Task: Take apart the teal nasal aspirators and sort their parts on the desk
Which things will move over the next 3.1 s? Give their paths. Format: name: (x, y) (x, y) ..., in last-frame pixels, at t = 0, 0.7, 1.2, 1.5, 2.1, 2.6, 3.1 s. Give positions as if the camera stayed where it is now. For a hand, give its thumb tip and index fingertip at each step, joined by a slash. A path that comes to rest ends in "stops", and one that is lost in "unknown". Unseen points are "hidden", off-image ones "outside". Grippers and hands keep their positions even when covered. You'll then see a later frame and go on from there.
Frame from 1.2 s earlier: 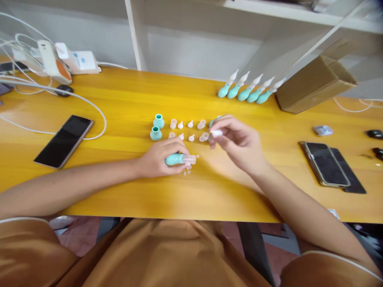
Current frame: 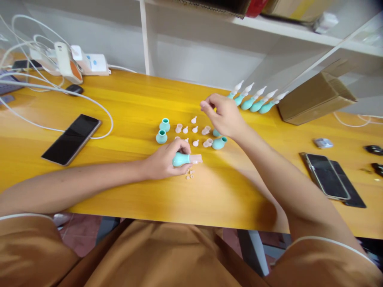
teal aspirator bulb: (180, 159) (180, 166) (184, 172) (184, 172) (183, 162) (184, 160) (224, 115)
clear aspirator chamber: (196, 159) (211, 156) (203, 115) (204, 116) (206, 119) stops
left hand: (190, 165)/(188, 154) (191, 176)/(184, 165) (192, 184)/(191, 171) (193, 183)/(190, 171) (193, 173)/(186, 159) (193, 173)/(187, 153) (193, 178)/(194, 163)
right hand: (199, 105)/(204, 116) (217, 143)/(215, 162) (194, 113)/(210, 115) unknown

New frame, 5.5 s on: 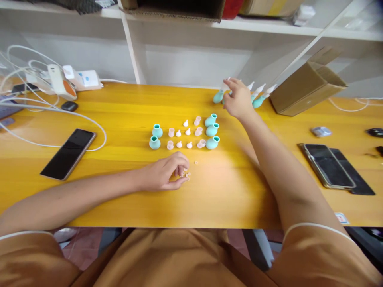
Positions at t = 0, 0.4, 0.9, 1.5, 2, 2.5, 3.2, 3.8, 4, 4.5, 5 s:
teal aspirator bulb: (210, 107) (194, 125) (181, 158) (181, 170) (177, 170) (175, 167) (180, 165) (175, 166) (170, 168) (169, 164) (168, 161)
white aspirator tip: hidden (211, 98) (201, 144) (204, 159) (199, 163) (196, 161) (200, 158) (201, 162) (194, 163) (191, 166) (187, 164)
clear aspirator chamber: hidden (205, 108) (194, 149) (196, 162) (192, 165) (190, 163) (195, 160) (190, 163) (184, 164) (184, 163) (183, 159)
left hand: (186, 180)/(189, 172) (182, 176)/(180, 157) (186, 170)/(185, 151) (182, 174)/(183, 167) (176, 173)/(177, 168) (178, 170)/(176, 166) (179, 170)/(184, 160) (181, 168)/(184, 162) (184, 172)/(184, 162) (187, 169)/(185, 163) (186, 167)/(184, 160)

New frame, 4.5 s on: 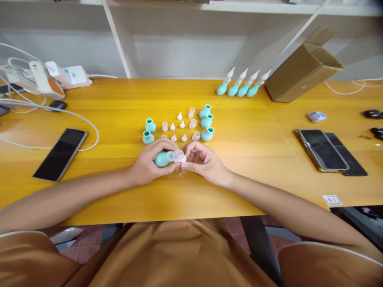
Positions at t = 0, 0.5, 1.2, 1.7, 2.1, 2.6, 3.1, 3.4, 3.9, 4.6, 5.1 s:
teal aspirator bulb: (162, 159) (161, 156) (162, 160) (164, 160) (166, 161) (169, 165) (170, 172) (168, 174) (166, 172) (165, 176) (170, 182)
white aspirator tip: (183, 159) (179, 157) hidden hidden hidden hidden hidden hidden hidden (182, 111) (171, 115)
clear aspirator chamber: (176, 156) (175, 152) (177, 157) (178, 157) (180, 158) (183, 165) (185, 174) (185, 177) (183, 173) (183, 179) (187, 184)
left hand: (181, 163)/(178, 156) (180, 160)/(177, 153) (180, 165)/(178, 159) (179, 165)/(178, 158) (181, 164)/(180, 159) (182, 167)/(183, 163) (182, 175)/(187, 169) (180, 179)/(186, 174) (179, 173)/(182, 170) (177, 180)/(178, 174) (180, 181)/(181, 179)
right hand: (181, 167)/(187, 158) (184, 167)/(179, 154) (185, 167)/(185, 163) (188, 164)/(189, 165) (192, 160)/(188, 161) (183, 171)/(185, 161) (184, 175)/(183, 164) (185, 176)/(179, 172) (181, 172)/(178, 169) (178, 115)/(173, 112) (174, 115)/(170, 117)

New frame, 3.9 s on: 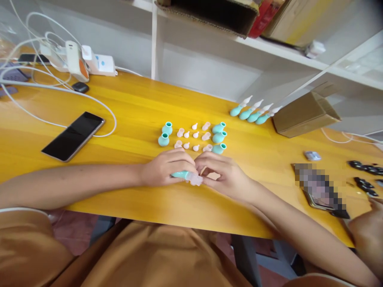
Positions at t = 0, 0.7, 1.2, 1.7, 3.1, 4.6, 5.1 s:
teal aspirator bulb: (181, 175) (180, 179) (182, 185) (181, 167) (172, 141) (170, 117) (172, 117)
white aspirator tip: hidden (206, 121) (187, 122) stops
clear aspirator chamber: (195, 179) (194, 185) (196, 191) (197, 170) hidden (182, 122) (182, 122)
left hand: (194, 179)/(199, 177) (192, 185)/(194, 179) (192, 187)/(194, 185) (193, 172)/(192, 164) (188, 144)/(180, 131) (168, 119)/(169, 111) (171, 116)/(166, 112)
right hand: (195, 178)/(193, 175) (202, 124)/(197, 121) (190, 123)/(185, 124) (188, 118)/(190, 120) (175, 111)/(194, 118) (292, 95)/(280, 93) (242, 107)/(248, 95)

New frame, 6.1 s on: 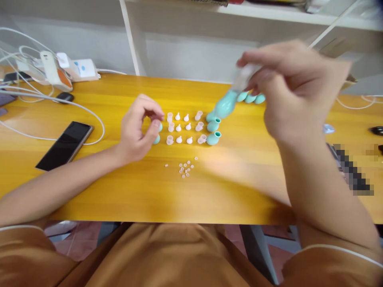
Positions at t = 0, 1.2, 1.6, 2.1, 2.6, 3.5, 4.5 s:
teal aspirator bulb with clear chamber: (226, 104) (181, 165) (180, 165) (180, 164) (180, 164) (175, 162) (179, 166)
white aspirator tip: (247, 70) (195, 160) (195, 159) (194, 158) (194, 158) (195, 155) (194, 165)
left hand: (159, 119)/(163, 115) (185, 168)/(181, 166) (184, 166)/(181, 164) (183, 163)/(180, 163) (185, 165)/(182, 162) (181, 163)/(183, 157) (185, 168)/(188, 163)
right hand: (262, 81)/(238, 63) (182, 173)/(186, 161) (181, 173)/(185, 161) (181, 173)/(184, 160) (182, 171)/(185, 161) (186, 174)/(191, 169) (194, 159)/(206, 170)

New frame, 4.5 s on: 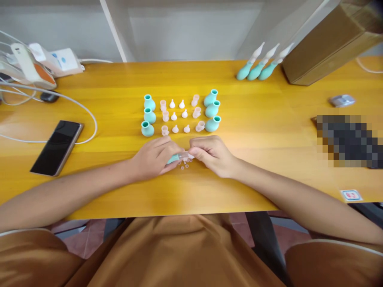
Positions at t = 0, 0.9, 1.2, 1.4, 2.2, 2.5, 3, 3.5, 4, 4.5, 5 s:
teal aspirator bulb with clear chamber: (174, 159) (164, 158) (166, 162) (167, 164) (170, 173) (171, 171) (172, 168) (163, 158) (163, 156) (165, 160) (176, 174)
white aspirator tip: (191, 155) hidden hidden hidden hidden hidden hidden (183, 155) (182, 153) (183, 154) (181, 120)
left hand: (181, 160)/(183, 155) (181, 160)/(184, 153) (183, 165)/(184, 158) (184, 171)/(186, 162) (182, 177)/(187, 171) (183, 173)/(188, 168) (183, 169)/(187, 164) (180, 158)/(181, 155) (180, 155)/(180, 152) (182, 163)/(181, 157) (180, 169)/(186, 167)
right hand: (187, 150)/(204, 160) (181, 165)/(182, 166) (175, 164)/(182, 165) (172, 178)/(182, 169) (189, 189)/(187, 179) (188, 183)/(187, 175) (179, 175)/(187, 171) (186, 162)/(178, 146) (187, 153)/(180, 145) (181, 160)/(184, 149) (183, 171)/(182, 162)

